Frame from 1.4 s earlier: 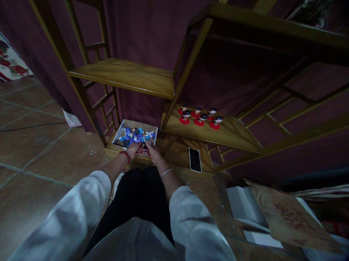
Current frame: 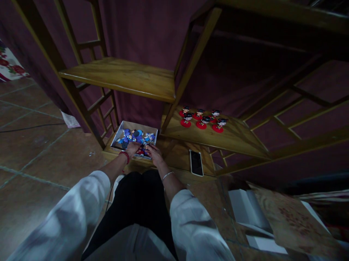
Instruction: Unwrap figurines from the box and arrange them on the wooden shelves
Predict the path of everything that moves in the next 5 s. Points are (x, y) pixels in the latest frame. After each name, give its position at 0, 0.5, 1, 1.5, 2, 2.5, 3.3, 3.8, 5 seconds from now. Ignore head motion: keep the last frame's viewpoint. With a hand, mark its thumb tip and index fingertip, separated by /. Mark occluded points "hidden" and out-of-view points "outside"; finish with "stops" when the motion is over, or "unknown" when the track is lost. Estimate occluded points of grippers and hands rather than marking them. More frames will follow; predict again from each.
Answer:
round red figurine base: hidden hidden hidden hidden hidden (141, 150) (142, 151) (145, 152) (149, 154)
left hand: (141, 146)/(142, 145) (140, 149)/(141, 149) (144, 151)/(142, 151) (144, 152)/(142, 151) (144, 148)/(143, 151) (143, 144)/(142, 146) (141, 148)/(143, 146) (143, 149)/(145, 148) (146, 152)/(148, 148)

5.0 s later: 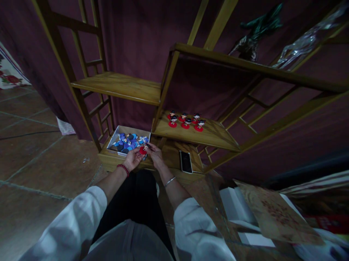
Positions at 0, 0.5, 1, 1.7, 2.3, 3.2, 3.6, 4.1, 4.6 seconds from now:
small red figurine with black hair: (145, 149) (145, 149) (145, 149) (147, 151) (148, 153) (152, 154) (153, 154) (157, 154) (165, 154)
round red figurine base: (142, 152) (143, 151) (142, 152) (145, 154) (146, 156) (150, 157) (151, 158) (155, 158) (163, 158)
left hand: (140, 150)/(142, 147) (141, 149)/(142, 148) (141, 149)/(141, 149) (142, 151)/(144, 150) (145, 154)/(145, 153) (149, 156)/(150, 153) (149, 156)/(150, 153) (153, 157)/(154, 154) (162, 157)/(165, 154)
right hand: (145, 148)/(146, 143) (145, 149)/(147, 143) (144, 150)/(145, 145) (146, 151)/(146, 146) (147, 155)/(147, 148) (151, 156)/(151, 151) (152, 155)/(153, 150) (157, 156)/(156, 151) (166, 156)/(165, 150)

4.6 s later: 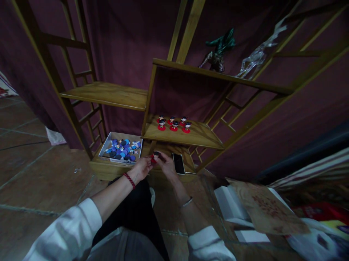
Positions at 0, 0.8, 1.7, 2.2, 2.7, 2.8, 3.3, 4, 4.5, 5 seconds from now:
small red figurine with black hair: (155, 156) (162, 157) (166, 158) (165, 158) (166, 159) (166, 159) (171, 157) (177, 158) (181, 157) (190, 153)
round red figurine base: (153, 160) (160, 162) (166, 163) (165, 163) (165, 164) (166, 164) (170, 162) (176, 162) (180, 161) (189, 158)
left hand: (152, 159)/(154, 156) (159, 161)/(160, 158) (168, 162)/(167, 157) (167, 162)/(166, 158) (169, 162)/(166, 159) (170, 162)/(166, 159) (171, 159)/(171, 156) (178, 160)/(176, 156) (182, 159)/(181, 155) (191, 155)/(190, 153)
right hand: (155, 158)/(155, 152) (163, 160)/(162, 153) (168, 160)/(166, 154) (167, 160)/(166, 155) (167, 161)/(166, 156) (168, 161)/(166, 156) (173, 160)/(171, 154) (178, 160)/(176, 157) (183, 160)/(181, 155) (191, 160)/(190, 153)

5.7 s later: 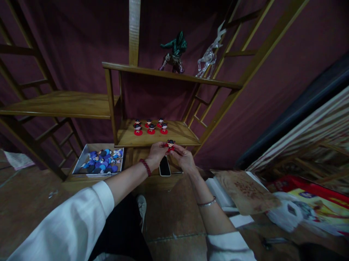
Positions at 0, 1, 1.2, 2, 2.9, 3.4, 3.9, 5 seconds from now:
small red figurine with black hair: (170, 145) (168, 141) (169, 141) (170, 138) (171, 137) (171, 136) (171, 135) (174, 133)
round red figurine base: (170, 149) (167, 145) (168, 145) (170, 142) (170, 140) (171, 139) (171, 138) (174, 137)
left hand: (171, 149)/(170, 145) (166, 146)/(169, 142) (165, 145)/(169, 141) (167, 144)/(171, 140) (168, 143)/(170, 139) (169, 142)/(172, 140) (169, 142)/(171, 139) (173, 140)/(174, 139)
right hand: (171, 152)/(171, 145) (168, 147)/(168, 142) (168, 147)/(169, 141) (171, 144)/(171, 139) (170, 142)/(171, 137) (170, 141)/(171, 135) (171, 140)/(171, 135) (173, 140)/(174, 133)

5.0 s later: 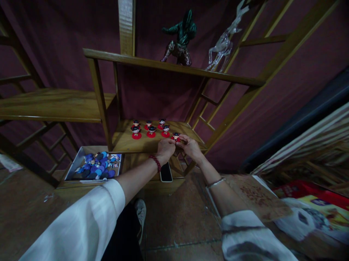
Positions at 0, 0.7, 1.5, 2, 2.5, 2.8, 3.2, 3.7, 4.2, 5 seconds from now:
small red figurine with black hair: (176, 137) (176, 135) (175, 133) (176, 131) (175, 126) (173, 125) stops
round red figurine base: (176, 141) (176, 139) (175, 136) (176, 134) (174, 130) (173, 128) stops
right hand: (175, 144)/(177, 136) (176, 141)/(177, 135) (175, 138)/(178, 134) (176, 135)/(179, 132) (174, 130)/(176, 127) (172, 129)/(175, 126) (171, 128)/(173, 124) (172, 129)/(172, 125) (172, 129)/(173, 125) (178, 132)/(179, 130)

